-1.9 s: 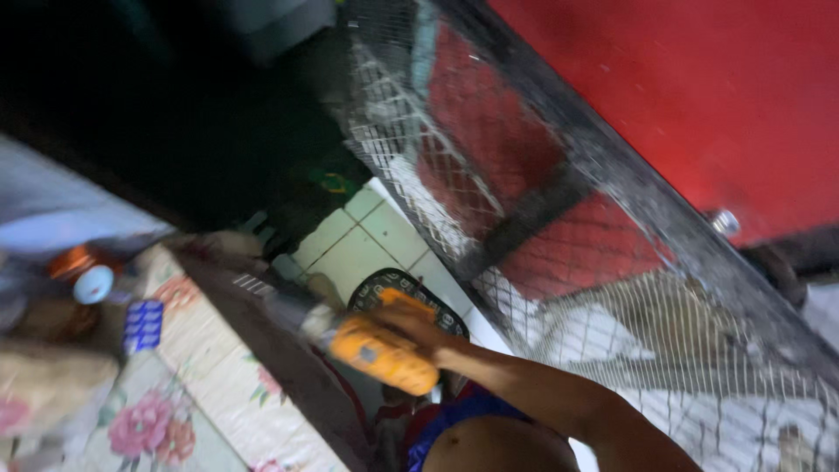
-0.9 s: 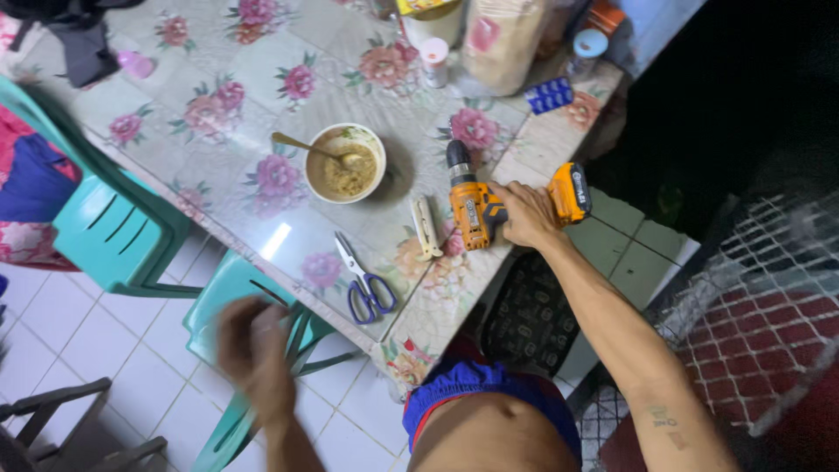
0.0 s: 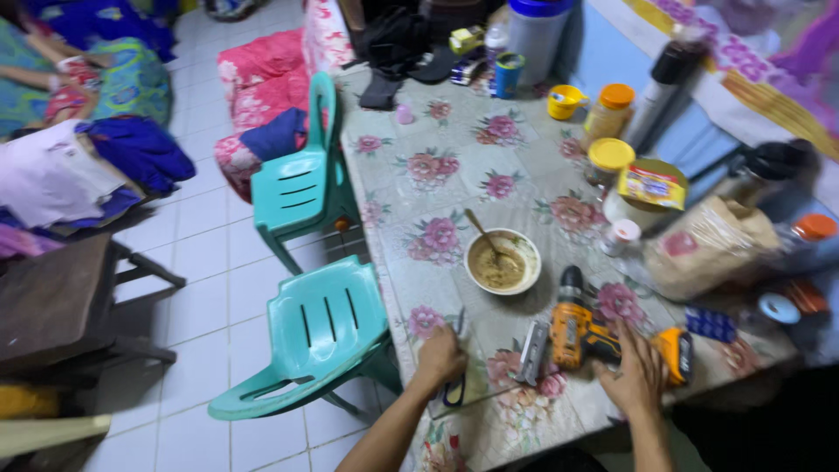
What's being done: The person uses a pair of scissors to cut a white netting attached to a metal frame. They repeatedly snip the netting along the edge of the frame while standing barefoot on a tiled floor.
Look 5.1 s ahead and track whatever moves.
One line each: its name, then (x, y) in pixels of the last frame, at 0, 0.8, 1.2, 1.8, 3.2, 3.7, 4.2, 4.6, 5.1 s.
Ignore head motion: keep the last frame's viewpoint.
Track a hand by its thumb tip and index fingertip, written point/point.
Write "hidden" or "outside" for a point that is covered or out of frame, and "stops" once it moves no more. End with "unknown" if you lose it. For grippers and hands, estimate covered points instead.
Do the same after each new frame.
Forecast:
orange cordless drill: (586, 338) (725, 430) hidden hidden hidden hidden hidden hidden hidden
blue-handled scissors: (455, 362) outside outside outside outside outside outside outside outside
left hand: (460, 346)/(448, 328) outside outside outside outside outside outside outside outside
right hand: (592, 360)/(613, 312) outside outside outside outside outside outside outside outside

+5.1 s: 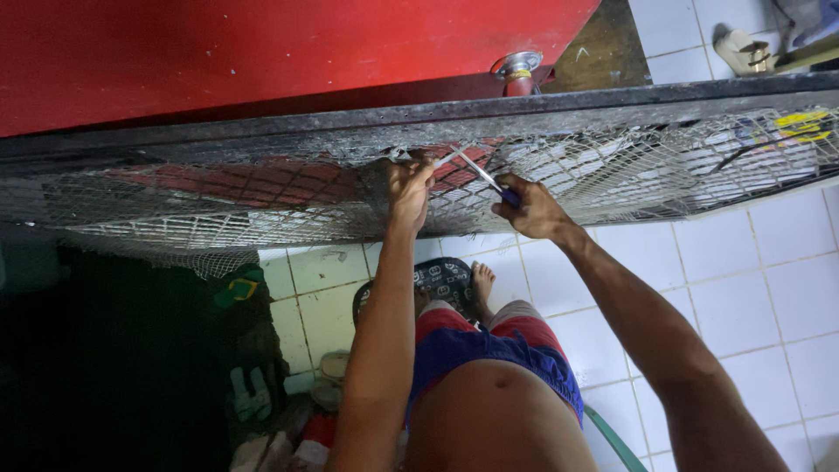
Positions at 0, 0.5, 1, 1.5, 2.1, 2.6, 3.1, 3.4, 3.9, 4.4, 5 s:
blue-handled scissors: (496, 187) (492, 188) (484, 214) (482, 221) (442, 195) (440, 189) (440, 188) (441, 183) (441, 181) (439, 177) (440, 174)
strip of white netting: (443, 160) (441, 163) (422, 170) (396, 158) (395, 167) (389, 166) (392, 169) stops
left hand: (435, 154)/(416, 146) (437, 155)/(420, 142) (424, 190)/(414, 176) (404, 155)/(408, 158) (390, 171)/(408, 181) (391, 172)/(392, 175) (392, 177)/(390, 185) (391, 178)/(397, 179) (387, 177)/(391, 174) (393, 178)/(395, 177) (394, 178)/(395, 177)
right hand: (492, 210)/(494, 184) (494, 218)/(483, 201) (479, 238)/(472, 205) (498, 259)/(480, 211) (456, 225)/(439, 186) (440, 217)/(438, 194) (445, 220)/(432, 195) (450, 208)/(433, 188) (441, 209)/(433, 183) stops

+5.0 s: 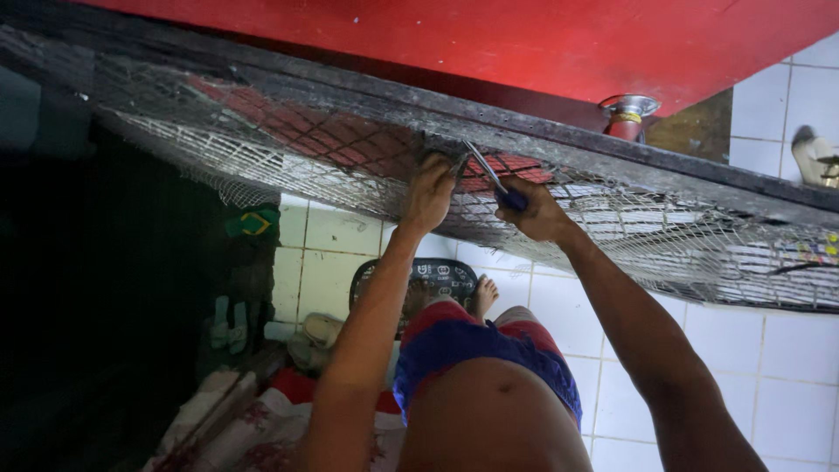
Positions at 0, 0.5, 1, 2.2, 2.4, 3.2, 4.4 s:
blue-handled scissors: (498, 184) (504, 183) (503, 178) (501, 190) (504, 191) (510, 192) (501, 277)
left hand: (454, 174)/(455, 173) (455, 168)/(455, 168) (454, 168)/(456, 165) (456, 156)/(461, 151) (465, 143)/(466, 156) (472, 145)/(473, 157) (455, 150)/(453, 155)
right hand: (490, 213)/(488, 186) (510, 214)/(492, 182) (496, 203)/(493, 184) (520, 209)/(491, 176) (514, 213)/(493, 178) (491, 206)/(494, 195) (480, 274)/(498, 252)

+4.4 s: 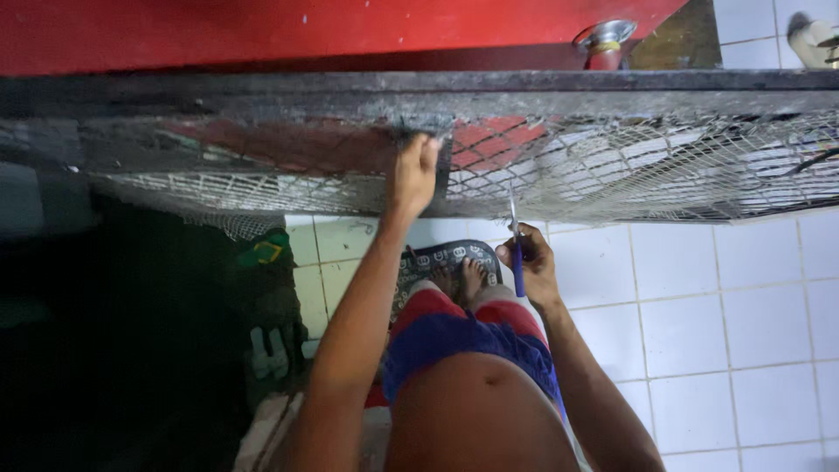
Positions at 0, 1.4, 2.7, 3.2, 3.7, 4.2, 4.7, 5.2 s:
blue-handled scissors: (515, 244) (463, 240) (458, 213) (445, 234) (453, 244) (465, 265) (433, 264) (405, 200)
strip of white netting: (438, 142) (439, 148) (425, 154) (399, 67) (397, 184) (414, 147) (357, 168) (307, 153)
left hand: (438, 129)/(438, 134) (445, 141)/(450, 142) (426, 149)/(430, 170) (395, 79)/(408, 98) (405, 162)/(408, 161) (427, 135)/(429, 140) (373, 163)/(367, 160) (321, 144)/(311, 124)
right hand: (493, 245)/(507, 219) (444, 240)/(459, 217) (447, 221)/(440, 214) (428, 240)/(430, 219) (434, 244)/(437, 230) (447, 260)/(451, 255) (414, 262)/(421, 250) (395, 199)/(392, 199)

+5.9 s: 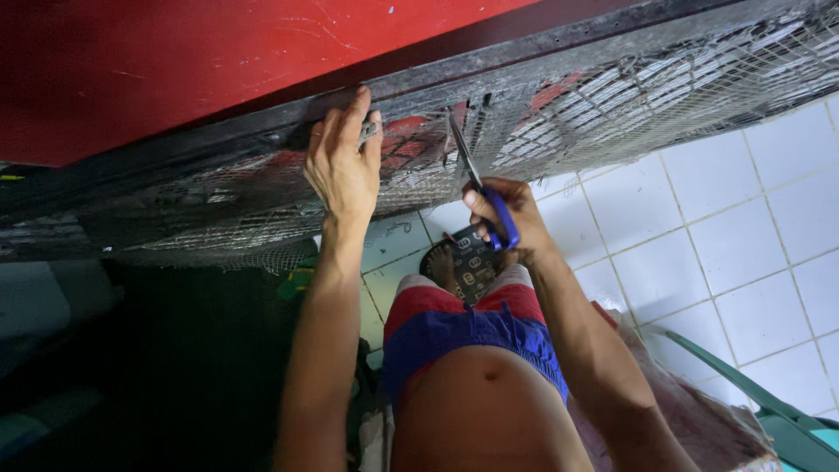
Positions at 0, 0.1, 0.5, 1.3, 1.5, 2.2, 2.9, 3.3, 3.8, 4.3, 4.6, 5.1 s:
blue-handled scissors: (482, 187) (480, 193) (481, 200) (488, 178) (489, 177) (492, 186) (501, 192) (492, 208) (486, 199) (484, 180) (479, 203) (483, 222)
strip of white netting: (370, 132) (370, 130) (372, 132) (369, 129) (368, 130) (369, 129) (326, 153) (392, 180) (382, 164) (382, 168) (380, 167) (448, 182)
left hand: (377, 117)/(365, 88) (376, 117)/(364, 89) (378, 120)/(364, 89) (375, 118)/(363, 87) (374, 115)/(363, 86) (376, 118)/(365, 88) (341, 131)/(328, 110) (382, 146)/(384, 147) (364, 124)/(366, 131) (364, 125)/(367, 128) (370, 126)/(368, 129) (448, 141)/(451, 133)
right hand: (467, 199)/(466, 200) (468, 205)/(469, 203) (470, 211)/(467, 211) (475, 176)/(470, 183) (475, 175)/(474, 186) (475, 198)/(479, 197) (491, 196)/(486, 198) (477, 210)/(474, 209) (473, 205)/(472, 201) (479, 178)/(465, 185) (484, 204)/(465, 214) (481, 231)/(471, 222)

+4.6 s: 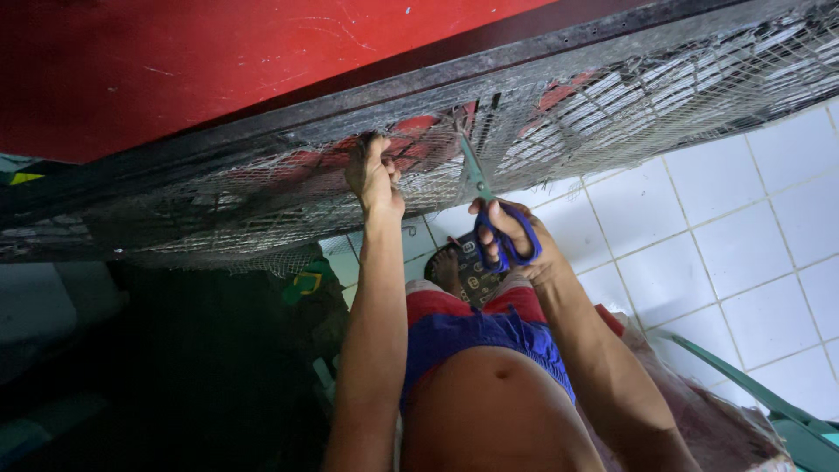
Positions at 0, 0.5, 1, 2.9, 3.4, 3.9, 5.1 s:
blue-handled scissors: (488, 202) (491, 221) (551, 242) (508, 260) (476, 263) (435, 260) (418, 217)
strip of white netting: (389, 168) (456, 182) (483, 155) (456, 168) hidden hidden hidden
left hand: (380, 128)/(378, 130) (457, 142)/(460, 134) (464, 111)/(463, 114) (477, 165)/(468, 165) (71, 343)/(90, 331) (242, 241)/(238, 237) (387, 125)/(388, 126)
right hand: (493, 203)/(473, 213) (490, 230)/(479, 222) (555, 246)/(534, 246) (493, 252)/(489, 265) (460, 259)/(464, 274) (424, 263)/(421, 258) (401, 216)/(404, 214)

